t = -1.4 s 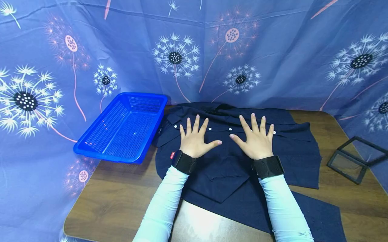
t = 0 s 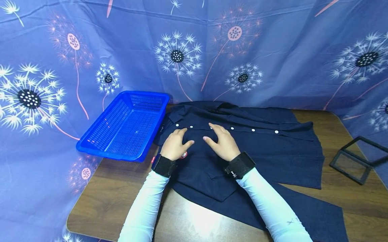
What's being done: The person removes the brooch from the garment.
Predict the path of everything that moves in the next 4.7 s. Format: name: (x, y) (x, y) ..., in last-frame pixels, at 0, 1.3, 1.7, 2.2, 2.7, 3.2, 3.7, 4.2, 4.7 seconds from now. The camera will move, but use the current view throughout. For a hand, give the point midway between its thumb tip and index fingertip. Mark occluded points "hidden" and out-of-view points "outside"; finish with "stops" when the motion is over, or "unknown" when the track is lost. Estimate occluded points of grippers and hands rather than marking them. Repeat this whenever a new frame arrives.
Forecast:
left hand: (193, 135) (186, 151) (185, 153) (183, 152) (184, 152) (185, 152) (186, 152) (186, 156) (185, 157)
right hand: (210, 131) (191, 146) (190, 149) (189, 150) stops

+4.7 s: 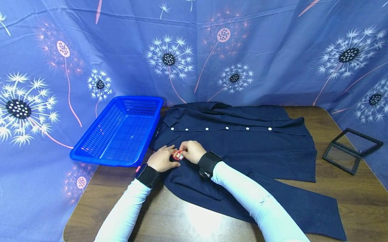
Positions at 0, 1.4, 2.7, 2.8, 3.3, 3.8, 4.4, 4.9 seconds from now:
round red brooch: (178, 155) (176, 159) (176, 161) (176, 161) (178, 162) (179, 163) stops
right hand: (184, 154) (183, 160) (185, 164) (185, 164) stops

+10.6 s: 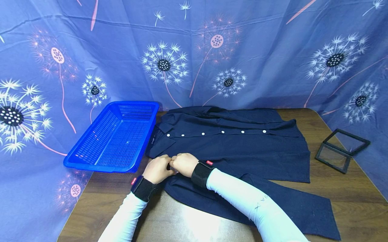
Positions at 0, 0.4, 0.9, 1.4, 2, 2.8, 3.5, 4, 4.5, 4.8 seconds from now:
left hand: (177, 172) (176, 172) (176, 171) (177, 171) (178, 169) (178, 169) (176, 169) (175, 166) stops

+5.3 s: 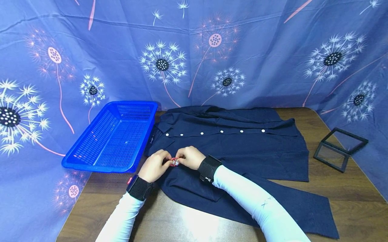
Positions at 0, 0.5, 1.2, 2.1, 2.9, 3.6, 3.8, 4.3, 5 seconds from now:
round red brooch: (174, 162) (174, 161) (174, 163) (174, 163) (174, 164) (175, 165) (175, 166) (177, 163) (187, 154)
right hand: (180, 162) (180, 162) (181, 163) (181, 164) (181, 163) (182, 164) (182, 165) (184, 163) (195, 154)

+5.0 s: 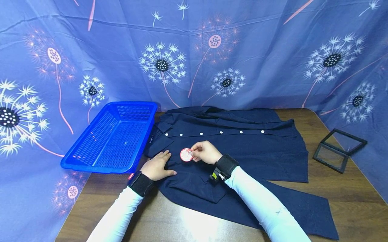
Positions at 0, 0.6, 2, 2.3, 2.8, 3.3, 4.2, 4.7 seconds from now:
round red brooch: (187, 155) (203, 142) (222, 127) (224, 125) (223, 124) (219, 127) (211, 133) (207, 135)
left hand: (176, 165) (176, 164) (183, 154) (193, 145) (205, 138) (207, 139) (207, 137) (204, 136)
right hand: (194, 155) (211, 142) (231, 127) (233, 127) (234, 126) (230, 128) (220, 134) (217, 138)

